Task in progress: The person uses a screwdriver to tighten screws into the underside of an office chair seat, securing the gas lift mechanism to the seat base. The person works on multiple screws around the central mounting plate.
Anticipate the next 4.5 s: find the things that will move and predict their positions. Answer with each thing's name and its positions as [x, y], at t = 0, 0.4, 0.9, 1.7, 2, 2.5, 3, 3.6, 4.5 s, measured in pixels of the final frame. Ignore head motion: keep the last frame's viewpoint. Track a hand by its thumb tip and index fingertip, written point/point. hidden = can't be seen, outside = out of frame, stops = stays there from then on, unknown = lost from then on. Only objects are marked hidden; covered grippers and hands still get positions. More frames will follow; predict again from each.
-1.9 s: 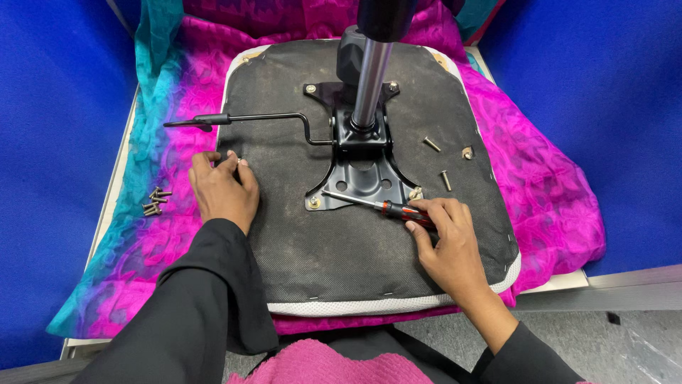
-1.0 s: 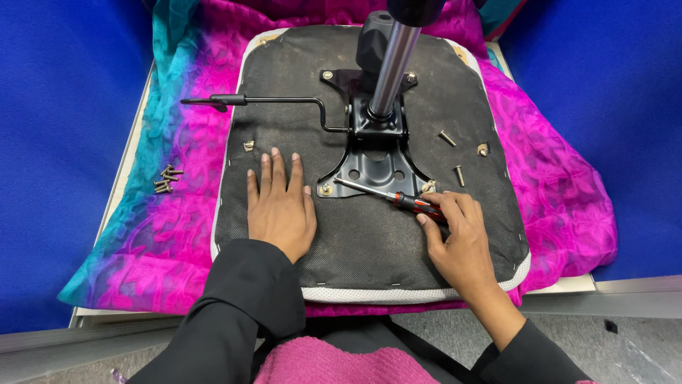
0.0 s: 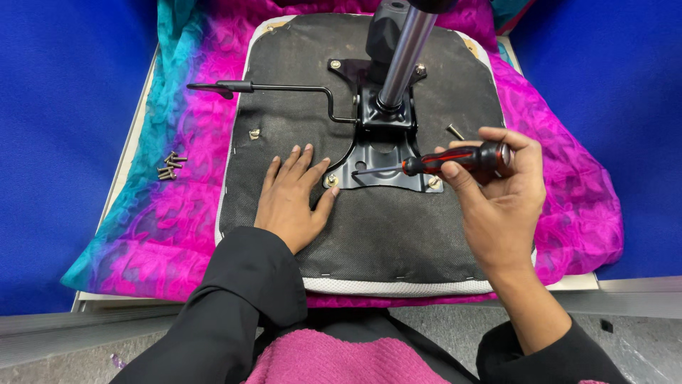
red and black screwdriver: [437, 162] [402, 137] [377, 129] [348, 116] [335, 124] [346, 130] [358, 130] [343, 133] [347, 136]
right hand: [447, 165]/[483, 134] [406, 136]/[436, 83] [377, 133]/[389, 76] [319, 125]/[334, 84] [338, 138]/[320, 102] [344, 123]/[331, 94] [337, 131]/[346, 102] [335, 125]/[324, 96] [334, 117]/[359, 94]

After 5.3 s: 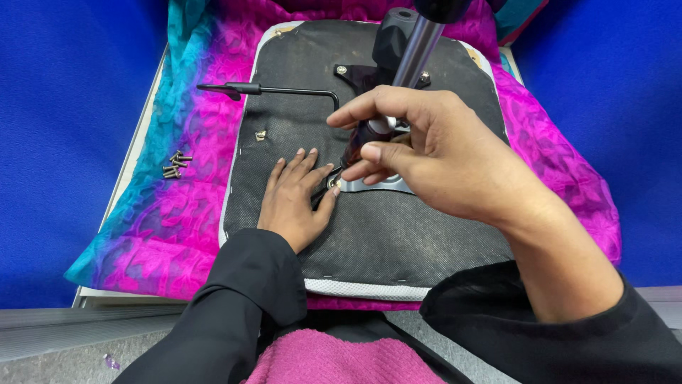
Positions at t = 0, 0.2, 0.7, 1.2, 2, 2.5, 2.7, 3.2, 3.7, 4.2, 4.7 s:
red and black screwdriver: [360, 141] [361, 148] [361, 134] [362, 133] [366, 138] [366, 140] [369, 157] [386, 140] [378, 139] [370, 141] [352, 133]
left hand: [335, 191]/[331, 165] [335, 190]/[329, 165] [335, 191]/[330, 165] [335, 191]/[330, 165] [335, 191]/[329, 166] [334, 191]/[329, 166] [334, 192]/[330, 166] [333, 190]/[329, 164] [335, 185]/[332, 176] stops
right hand: [363, 149]/[332, 122] [339, 159]/[341, 128] [347, 142]/[355, 108] [349, 142]/[353, 108] [373, 130]/[357, 103] [371, 132]/[371, 104] [367, 137]/[376, 124] [391, 106]/[395, 96] [383, 114]/[387, 103] [372, 120]/[374, 107] [353, 133]/[347, 107]

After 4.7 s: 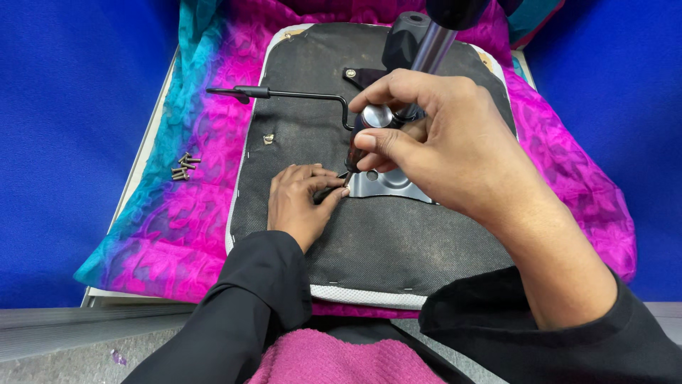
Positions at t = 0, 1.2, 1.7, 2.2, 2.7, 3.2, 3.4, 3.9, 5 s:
red and black screwdriver: [360, 139] [368, 144] [369, 139] [381, 137] [379, 151] [378, 145] [375, 139] [381, 128] [386, 149]
right hand: [362, 138]/[356, 113] [360, 129]/[375, 113] [377, 124]/[366, 108] [370, 148]/[370, 108] [362, 136]/[382, 109] [375, 123]/[409, 132] [354, 136]/[358, 98] [372, 97]/[400, 82] [382, 118]/[397, 154]

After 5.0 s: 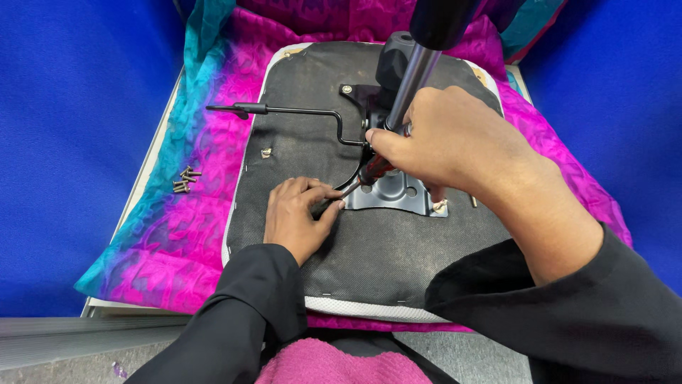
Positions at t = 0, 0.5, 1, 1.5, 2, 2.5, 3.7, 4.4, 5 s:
red and black screwdriver: [378, 164] [378, 167] [381, 166] [380, 167] [390, 166] [375, 174] [358, 157] [368, 148] [365, 140]
right hand: [374, 135]/[389, 169] [368, 161]/[386, 156] [371, 165]/[387, 158] [370, 161]/[390, 158] [389, 190]/[381, 162] [360, 161]/[367, 150] [326, 114]/[347, 114] [374, 65]/[367, 122] [400, 50]/[361, 110]

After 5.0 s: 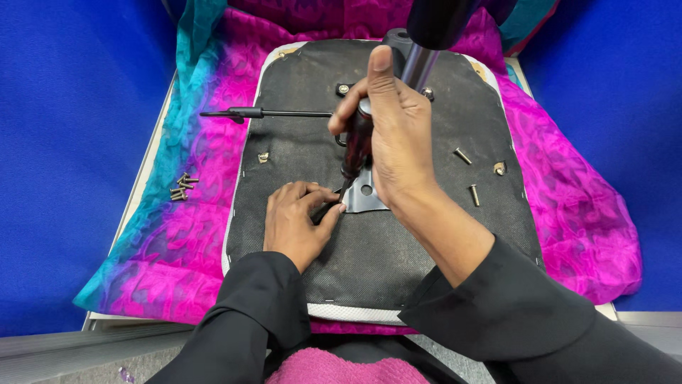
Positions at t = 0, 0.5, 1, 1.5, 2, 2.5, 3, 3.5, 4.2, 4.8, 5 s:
red and black screwdriver: [357, 147] [359, 156] [363, 156] [357, 155] [344, 161] [358, 155] [368, 148] [348, 157] [363, 148] [345, 151] [348, 147]
right hand: [386, 55]/[352, 116] [396, 62]/[360, 127] [370, 82]/[365, 125] [349, 90]/[355, 116] [339, 104]/[336, 119] [377, 74]/[348, 127] [392, 69]/[377, 100] [404, 67]/[336, 131] [385, 73]/[359, 114] [356, 87]/[340, 104] [359, 89]/[338, 92]

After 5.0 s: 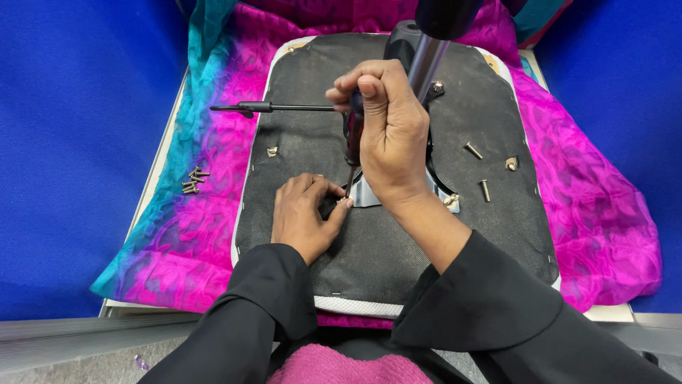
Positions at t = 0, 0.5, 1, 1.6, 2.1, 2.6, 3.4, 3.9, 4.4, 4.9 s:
red and black screwdriver: [354, 139] [361, 137] [359, 140] [365, 136] [354, 143] [340, 146] [334, 133] [339, 136] [342, 140] [368, 128]
brass mounting screw: [345, 199] [346, 201] [345, 202] [347, 201] [347, 200] [346, 199] [334, 196] [331, 197] [334, 200] [346, 205]
left hand: [349, 203]/[338, 195] [348, 204]/[338, 197] [347, 204]/[337, 197] [349, 204]/[337, 198] [348, 204]/[337, 196] [346, 203]/[336, 195] [342, 202]/[334, 194] [342, 205]/[334, 194] [346, 206]/[334, 193] [330, 196]/[342, 187]
right hand: [364, 79]/[344, 82] [377, 70]/[354, 85] [381, 75]/[351, 96] [381, 86]/[366, 78] [340, 102]/[349, 92] [333, 114]/[324, 102] [343, 78]/[333, 83] [364, 77]/[338, 98] [363, 85]/[333, 98] [400, 67]/[369, 75]

